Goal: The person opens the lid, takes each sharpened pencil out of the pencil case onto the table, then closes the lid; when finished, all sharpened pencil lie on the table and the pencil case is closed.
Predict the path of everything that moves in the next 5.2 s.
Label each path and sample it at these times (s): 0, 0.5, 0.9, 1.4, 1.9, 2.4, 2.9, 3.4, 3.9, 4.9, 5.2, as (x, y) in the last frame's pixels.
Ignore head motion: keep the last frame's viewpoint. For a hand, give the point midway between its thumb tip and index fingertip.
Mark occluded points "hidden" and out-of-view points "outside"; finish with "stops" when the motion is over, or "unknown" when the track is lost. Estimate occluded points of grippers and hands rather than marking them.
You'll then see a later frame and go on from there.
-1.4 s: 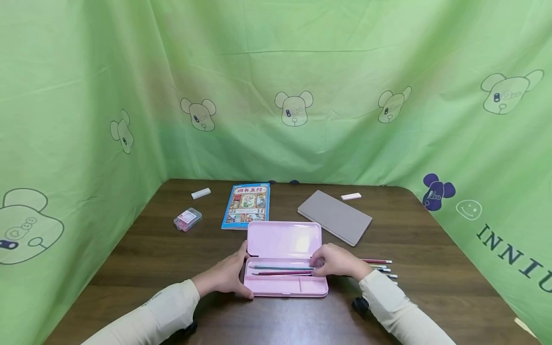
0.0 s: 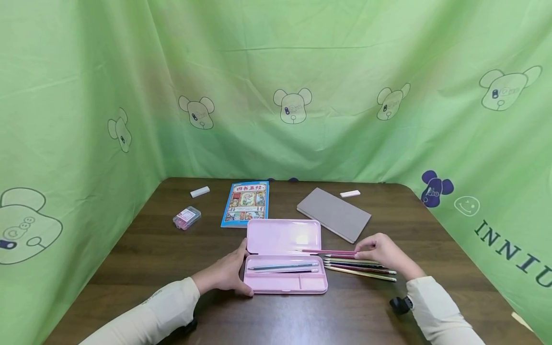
red pencil: (329, 252) (355, 253) stops
black and white pencil: (285, 270) (285, 270) (285, 270) (285, 270) (285, 270) (285, 270) (285, 270) (285, 270) (287, 264) (332, 249) (351, 249)
right hand: (361, 259) (386, 262) (385, 266) (374, 255) (348, 250) (318, 262) (315, 273) (316, 271) (319, 266) (365, 254) (382, 257)

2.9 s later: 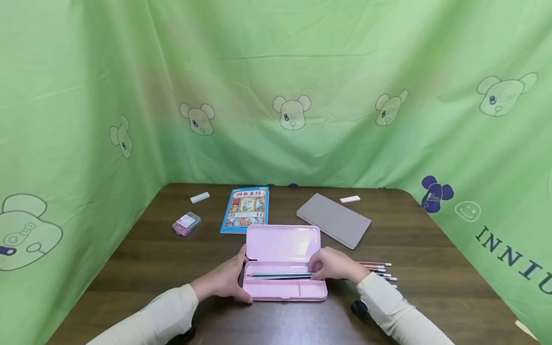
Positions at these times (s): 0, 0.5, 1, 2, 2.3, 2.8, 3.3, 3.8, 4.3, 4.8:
black and white pencil: (285, 276) (284, 276) (286, 270) (331, 254) (351, 255) (358, 261) stops
right hand: (315, 279) (315, 277) (318, 272) (365, 260) (382, 263) (392, 269) (382, 258) (355, 250) (326, 251) (311, 266)

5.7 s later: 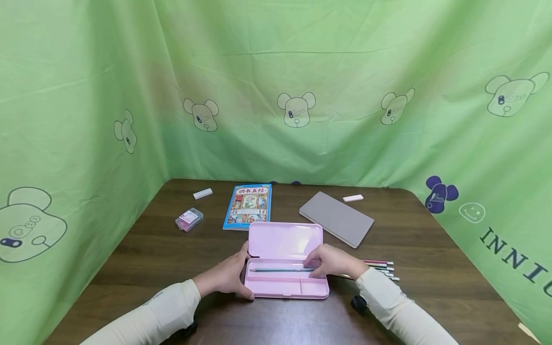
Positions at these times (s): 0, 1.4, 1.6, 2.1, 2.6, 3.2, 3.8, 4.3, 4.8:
teal pencil: (285, 270) (314, 253) (325, 251) (350, 253) (363, 272) (363, 286) stops
right hand: (311, 275) (344, 258) (356, 256) (383, 261) (400, 280) (395, 281) (376, 269) (355, 261) (338, 254)

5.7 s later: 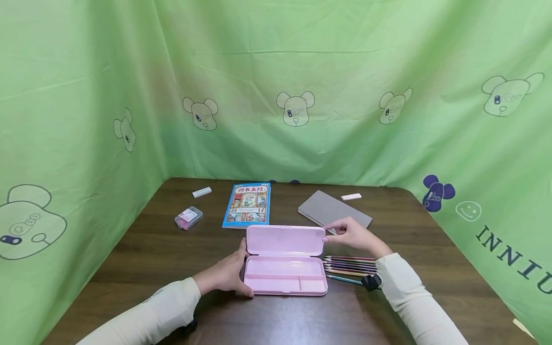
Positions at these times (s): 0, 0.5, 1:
pink pencil case: (285, 262) (286, 273) (286, 274)
left hand: (254, 267) (258, 268) (271, 277)
right hand: (328, 239) (320, 265) (310, 283)

